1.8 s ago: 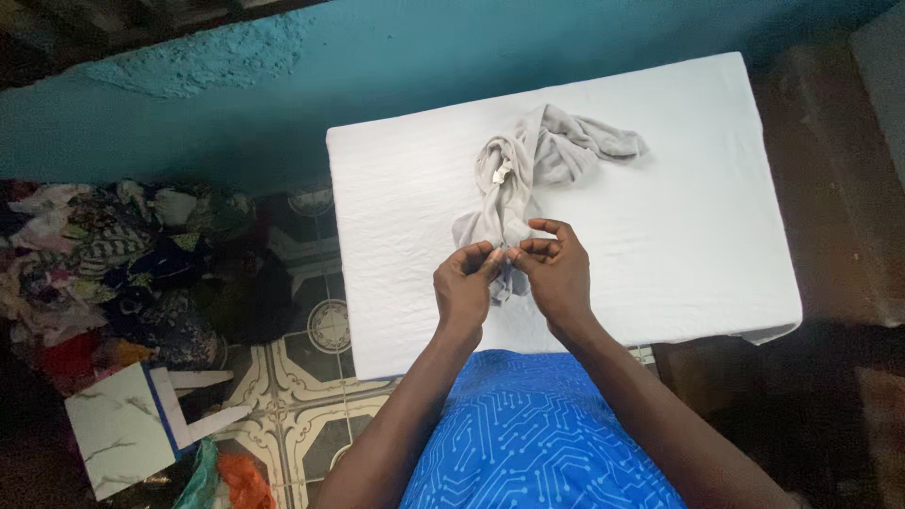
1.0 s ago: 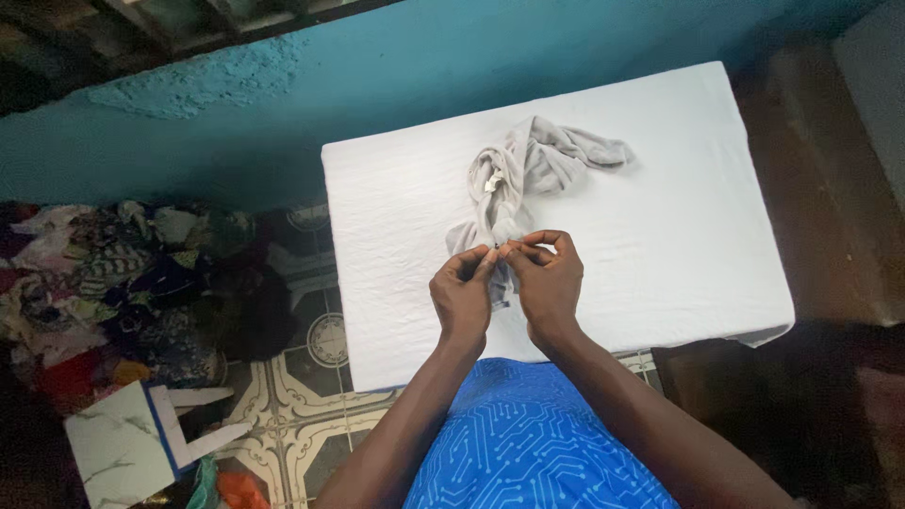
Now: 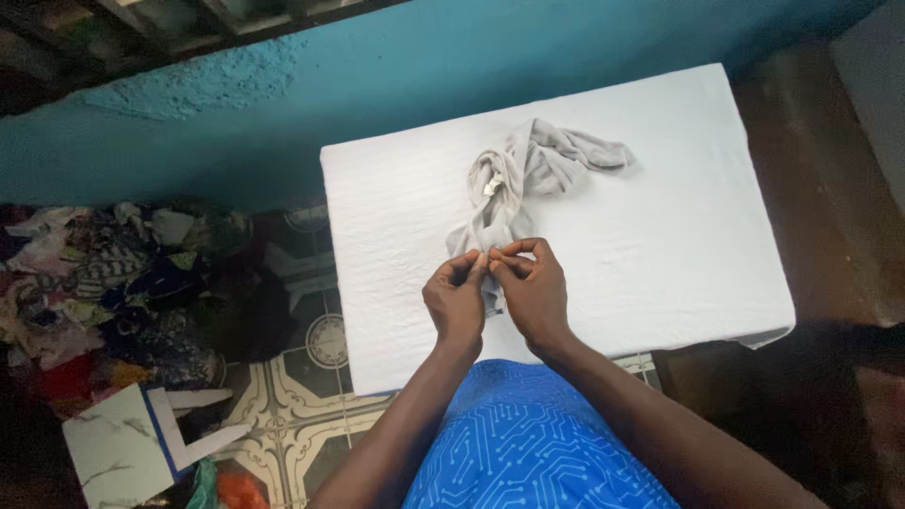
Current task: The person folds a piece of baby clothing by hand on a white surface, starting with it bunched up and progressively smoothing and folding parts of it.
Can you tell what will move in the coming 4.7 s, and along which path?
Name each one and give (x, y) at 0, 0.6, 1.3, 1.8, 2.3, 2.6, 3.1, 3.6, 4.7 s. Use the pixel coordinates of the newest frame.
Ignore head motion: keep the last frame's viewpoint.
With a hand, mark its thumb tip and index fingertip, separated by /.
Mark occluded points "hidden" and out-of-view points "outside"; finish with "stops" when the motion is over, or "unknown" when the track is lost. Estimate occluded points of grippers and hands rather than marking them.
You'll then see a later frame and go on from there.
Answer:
left hand: (483, 260)/(478, 253) (484, 258)/(481, 251) (486, 253)/(483, 246) (490, 264)/(489, 255) (474, 252)/(476, 253) (475, 255)/(475, 253) (456, 249)/(456, 245) (476, 254)/(471, 244) (474, 251)/(473, 246)
right hand: (494, 263)/(506, 252) (495, 262)/(507, 251) (504, 250)/(524, 237) (504, 256)/(523, 247) (504, 284)/(515, 261) (511, 264)/(507, 270) (526, 248)/(536, 228) (512, 248)/(524, 227) (497, 255)/(491, 259)

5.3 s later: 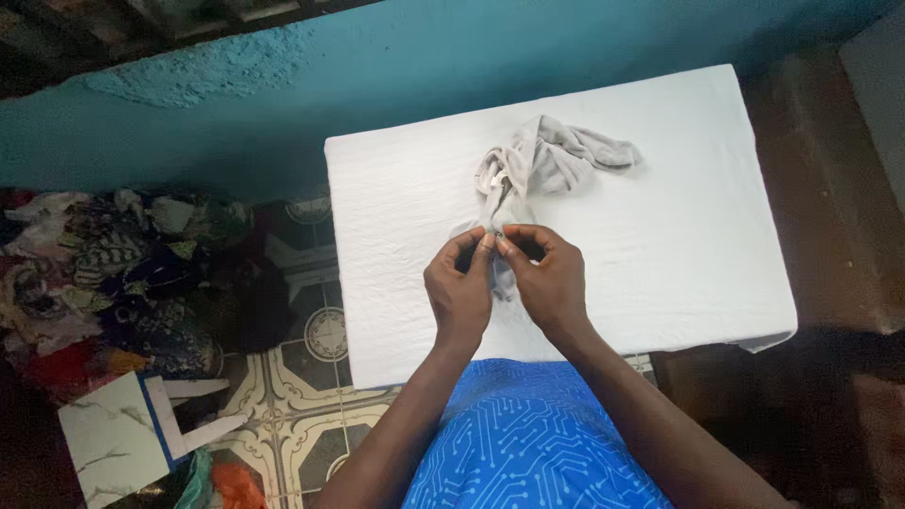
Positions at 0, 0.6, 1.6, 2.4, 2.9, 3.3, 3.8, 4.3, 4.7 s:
left hand: (489, 239)/(486, 232) (492, 242)/(467, 217) (493, 251)/(460, 209) (480, 254)/(466, 231) (471, 253)/(453, 230) (472, 250)/(453, 225) (477, 256)/(462, 228) (479, 255)/(454, 216) (493, 246)/(475, 211)
right hand: (503, 243)/(506, 232) (504, 247)/(506, 235) (502, 254)/(501, 241) (520, 256)/(509, 264) (515, 244)/(512, 231) (527, 239)/(539, 224) (508, 244)/(509, 265) (525, 230)/(522, 235) (517, 223)/(513, 223)

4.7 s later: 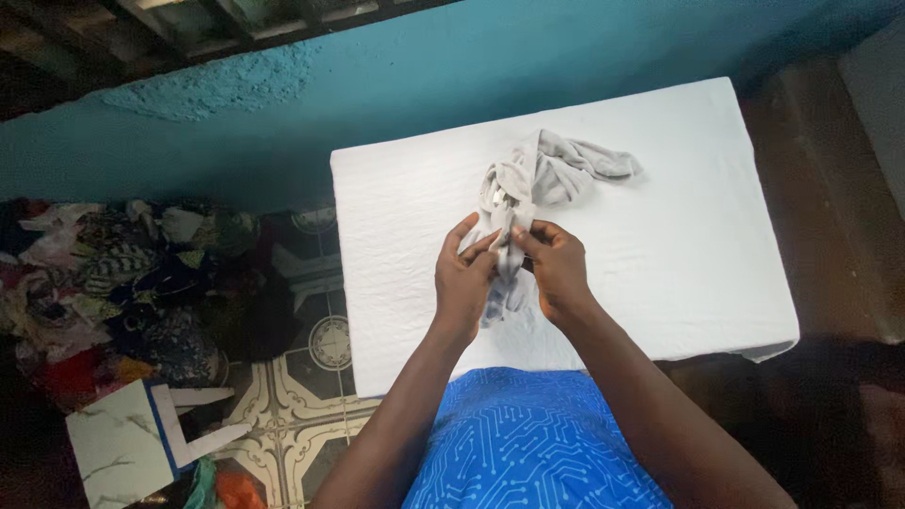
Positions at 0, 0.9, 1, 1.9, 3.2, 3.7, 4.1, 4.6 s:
left hand: (494, 252)/(476, 218) (491, 226)/(487, 220) (490, 226)/(486, 221) (487, 228)/(480, 214) (454, 223)/(438, 209) (452, 229)/(458, 223) (479, 224)/(479, 218) (495, 223)/(495, 218)
right hand: (517, 230)/(513, 230) (504, 232)/(504, 228) (505, 230)/(506, 226) (498, 235)/(502, 230) (553, 213)/(544, 216) (542, 219)/(534, 220) (515, 221)/(511, 221) (510, 216)/(507, 218)

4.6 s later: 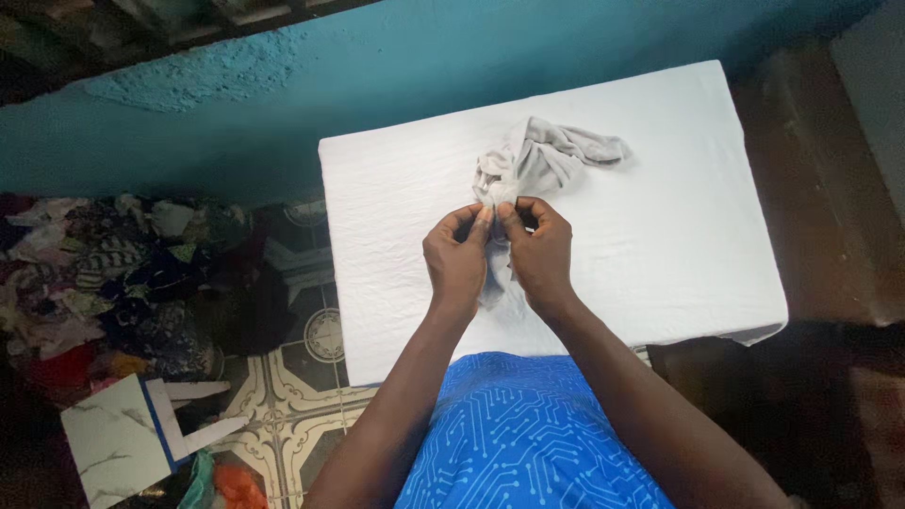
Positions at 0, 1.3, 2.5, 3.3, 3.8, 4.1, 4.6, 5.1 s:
left hand: (487, 213)/(487, 208) (472, 217)/(475, 207) (499, 240)/(491, 207) (460, 219)/(464, 218) (481, 217)/(485, 218) (476, 216)/(476, 217) (480, 220)/(479, 217) (478, 225)/(476, 218)
right hand: (501, 206)/(499, 208) (507, 223)/(499, 226) (515, 231)/(501, 212) (511, 226)/(518, 202) (495, 221)/(502, 198) (498, 220)/(517, 189) (494, 220)/(510, 190) (492, 224)/(506, 196)

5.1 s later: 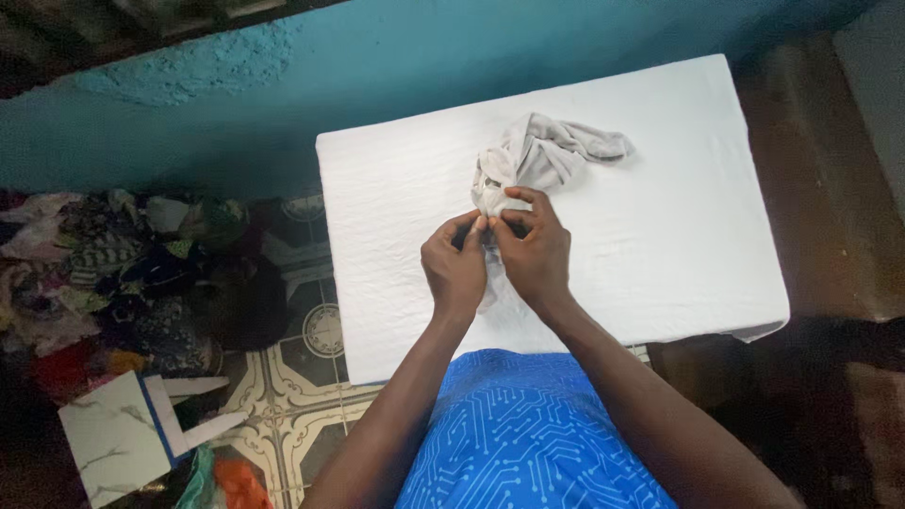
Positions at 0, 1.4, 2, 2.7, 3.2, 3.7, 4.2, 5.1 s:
light grey baby onesie: (513, 171) (512, 171) (509, 194) (523, 195) (512, 217) (513, 212) outside (488, 232)
left hand: (481, 220)/(479, 213) (489, 234)/(489, 219) (469, 257)/(456, 240) (407, 227)/(415, 217) (436, 277)/(415, 243) (402, 267)/(406, 245) outside (428, 303)/(411, 288)
right hand: (495, 219)/(509, 190) (502, 221)/(513, 207) (537, 230)/(533, 201) (621, 200)/(616, 200) (570, 271)/(592, 243) (608, 240)/(605, 232) unknown

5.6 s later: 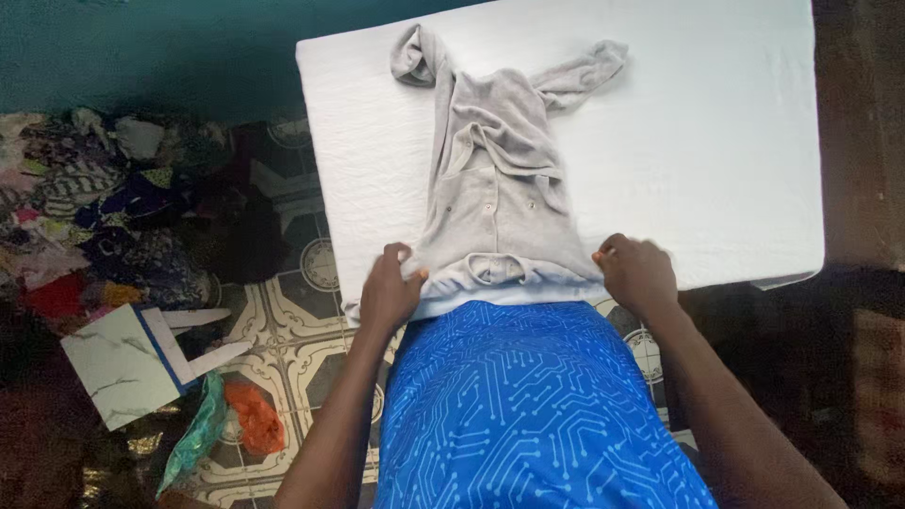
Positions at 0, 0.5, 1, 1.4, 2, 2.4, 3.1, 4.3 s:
light grey baby onesie: (496, 177) (493, 178) (500, 194) (512, 158) (497, 158) (497, 154) (501, 159) (506, 150)
left hand: (428, 268)/(408, 250) (477, 281)/(465, 277) (449, 181)/(432, 183) (440, 114)/(434, 106) (503, 265)/(503, 217) (491, 259)/(500, 240) (495, 263)/(503, 252) (329, 243)/(324, 221)
right hand: (588, 257)/(599, 256) (538, 261)/(555, 259) (545, 163)/(561, 165) (600, 95)/(607, 89) (525, 225)/(555, 178) (495, 196)/(493, 148) (491, 137)/(498, 112) (702, 215)/(711, 202)

